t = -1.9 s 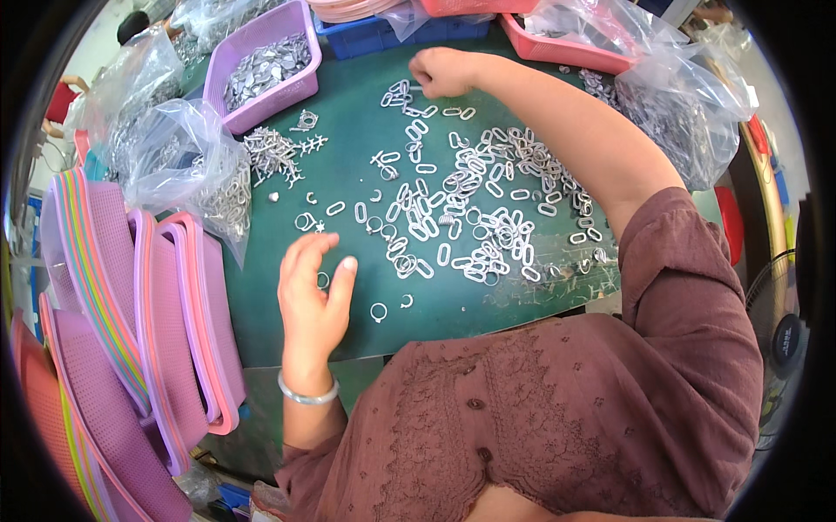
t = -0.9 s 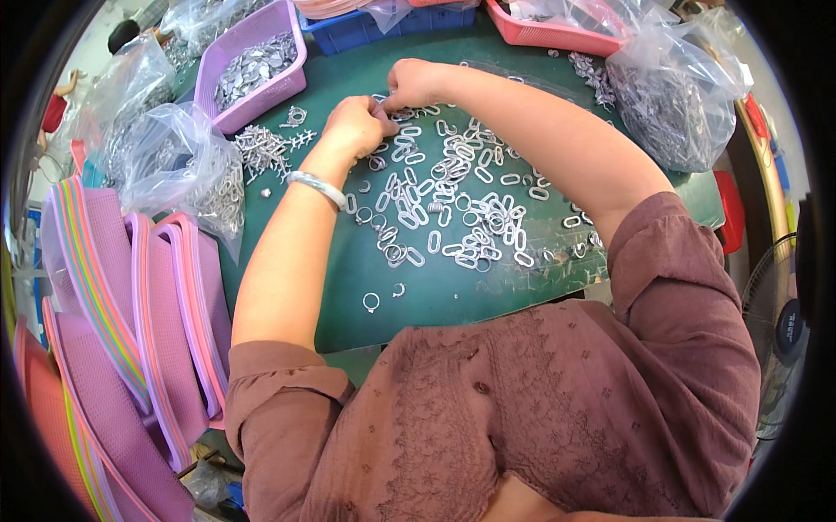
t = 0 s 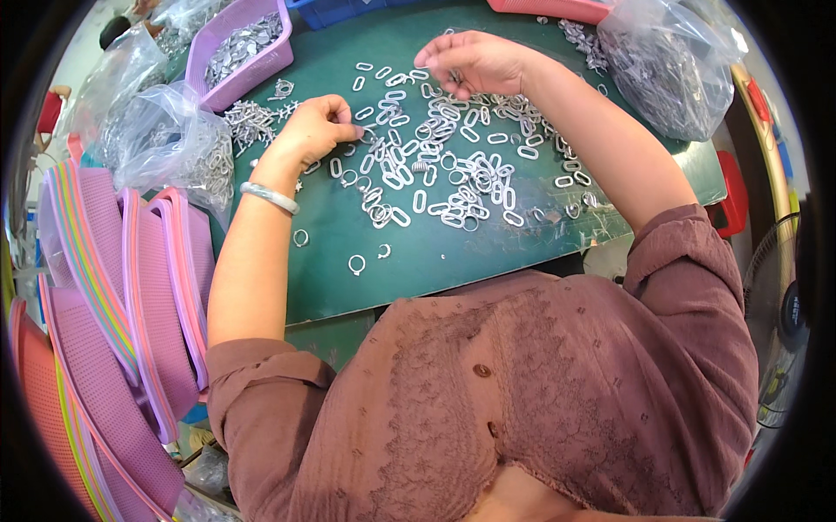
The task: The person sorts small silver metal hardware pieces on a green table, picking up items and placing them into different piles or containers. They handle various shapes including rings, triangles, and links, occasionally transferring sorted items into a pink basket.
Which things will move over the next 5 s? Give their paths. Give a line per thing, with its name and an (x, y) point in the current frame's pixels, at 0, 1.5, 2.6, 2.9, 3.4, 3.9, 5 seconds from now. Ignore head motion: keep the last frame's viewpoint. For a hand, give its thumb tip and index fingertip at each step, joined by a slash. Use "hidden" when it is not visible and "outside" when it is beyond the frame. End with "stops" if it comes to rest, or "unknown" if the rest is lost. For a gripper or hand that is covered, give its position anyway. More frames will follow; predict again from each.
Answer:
bunch of short silver metal sticks: hidden (398, 159) (330, 203) (308, 193) (281, 197) (272, 204) hidden
bunch of small silver rings and charms: hidden hidden hidden hidden (455, 173) hidden (443, 187)
small silver triangle pieces: (456, 77) (428, 97) hidden hidden hidden hidden hidden
left hand: (357, 134)/(344, 128) (360, 114)/(404, 130) (314, 167)/(326, 162) (282, 176)/(296, 163) (254, 183)/(267, 166) (248, 194)/(262, 179) (242, 90)/(247, 92)
right hand: (430, 73)/(418, 69) (427, 124)/(408, 109) (488, 203)/(472, 185) (483, 212)/(479, 203) (453, 186)/(427, 168) (387, 206)/(385, 195) (442, 208)/(433, 201)

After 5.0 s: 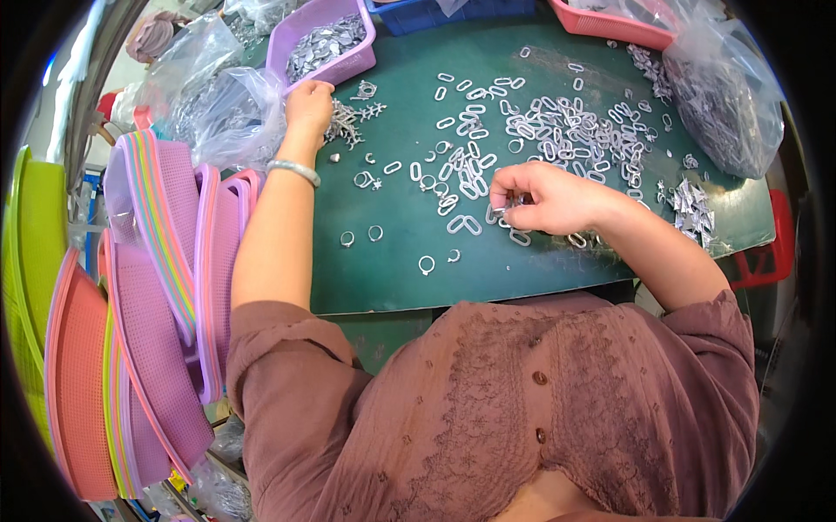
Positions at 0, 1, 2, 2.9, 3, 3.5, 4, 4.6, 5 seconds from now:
branched silver metal sprue: (370, 112) (378, 114) (396, 143) stops
bunch of small silver rings and charms: (515, 201) (519, 211) (526, 212) (535, 215) (535, 216) (536, 216) (537, 215) (538, 206) (541, 202)
left hand: (325, 85)/(330, 87) (365, 119)/(375, 110) (348, 142)/(348, 144) (358, 126)/(359, 132) (362, 130)/(362, 134) (397, 170)/(399, 160) (330, 106)/(329, 105) (358, 182)/(353, 169) (382, 194)/(375, 183)
right hand: (512, 220)/(504, 213) (519, 226)/(505, 209) (522, 232)/(511, 214) (526, 232)/(517, 216) (527, 233)/(518, 217) (527, 235)/(518, 221) (528, 234)/(517, 218) (534, 227)/(519, 207) (538, 223)/(514, 196)

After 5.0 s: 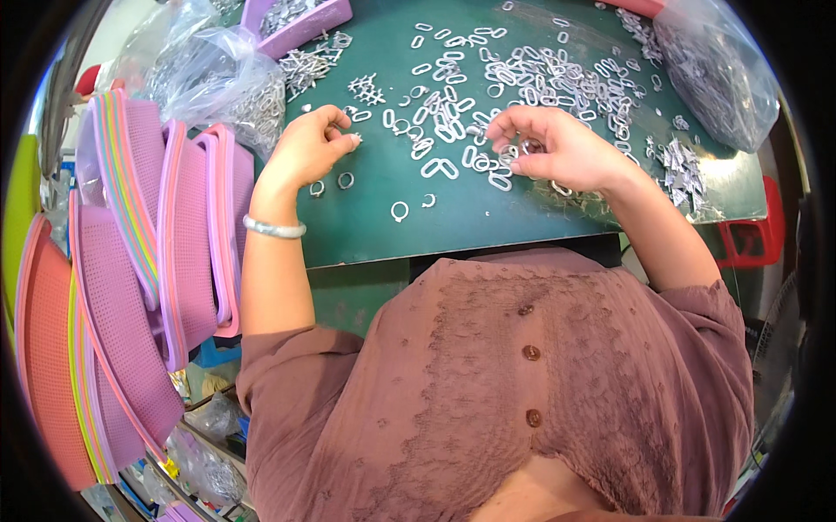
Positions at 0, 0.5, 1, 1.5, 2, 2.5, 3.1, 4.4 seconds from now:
bunch of silver rings: (355, 138) (488, 134) (450, 145) (416, 156) (456, 154) (474, 149) (511, 126) (496, 121)
bunch of small silver rings and charms: (520, 146) (518, 131) (545, 132) (569, 133) (589, 134) (595, 125) (601, 113) (655, 133)
left hand: (352, 144)/(345, 133) (482, 125)/(486, 122) (449, 121)/(476, 100) (448, 154)/(448, 142) (475, 165)/(474, 152) (472, 139)/(488, 132) (531, 142)/(528, 128) (512, 105)/(507, 111)
right hand: (518, 168)/(491, 140) (500, 152)/(470, 113) (478, 127)/(455, 108) (581, 185)/(590, 179) (577, 145)/(564, 131) (563, 132)/(558, 130) (610, 102)/(607, 105) (644, 112)/(638, 109)

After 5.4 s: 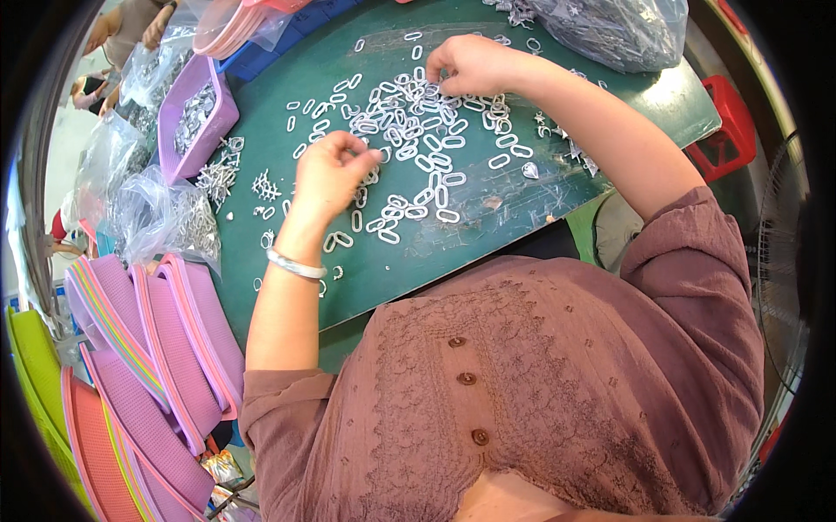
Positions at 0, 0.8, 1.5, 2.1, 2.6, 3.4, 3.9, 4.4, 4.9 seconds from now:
bunch of silver rings: (347, 157) (314, 162) (332, 153) (340, 134) (346, 119) (393, 133) (432, 139) (446, 129) (459, 119)
bunch of small silver rings and charms: hidden (450, 48) (437, 85) (464, 52) (455, 43) (515, 89) (538, 88) (548, 81) (539, 72)
left hand: (378, 158)/(366, 155) (307, 130)/(314, 133) (331, 126)/(332, 135) (394, 101)/(385, 102) (356, 94)/(358, 99) (387, 103)/(397, 115) (447, 113)/(455, 109) (502, 135)/(488, 133) (460, 96)/(466, 97)
right hand: (446, 87)/(437, 78) (436, 28)/(429, 34) (438, 101)/(435, 87) (442, 41)/(441, 45) (426, 29)/(425, 35) (509, 112)/(505, 104) (512, 86)/(513, 87) (535, 63)/(526, 60) (512, 63)/(512, 58)

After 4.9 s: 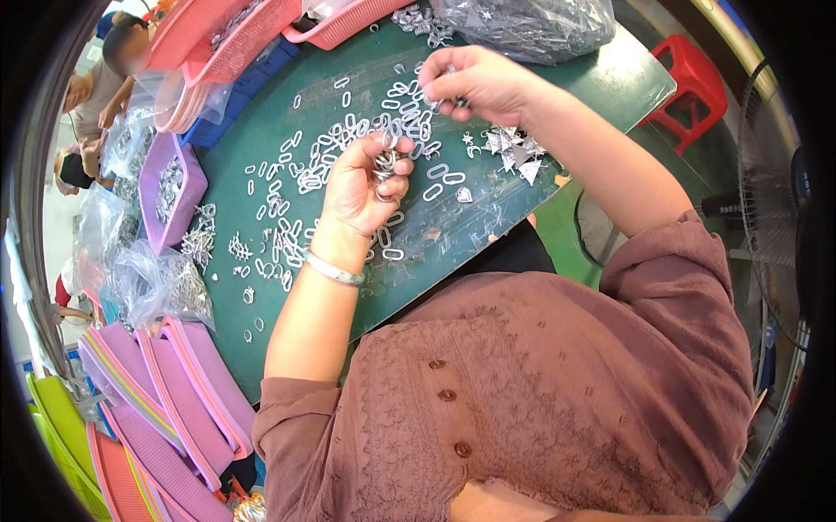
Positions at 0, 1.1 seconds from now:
bunch of silver rings: (385, 161) (309, 187)
left hand: (381, 139)/(388, 138) (292, 160)/(302, 148)
right hand: (423, 92)/(424, 87) (366, 88)/(353, 81)

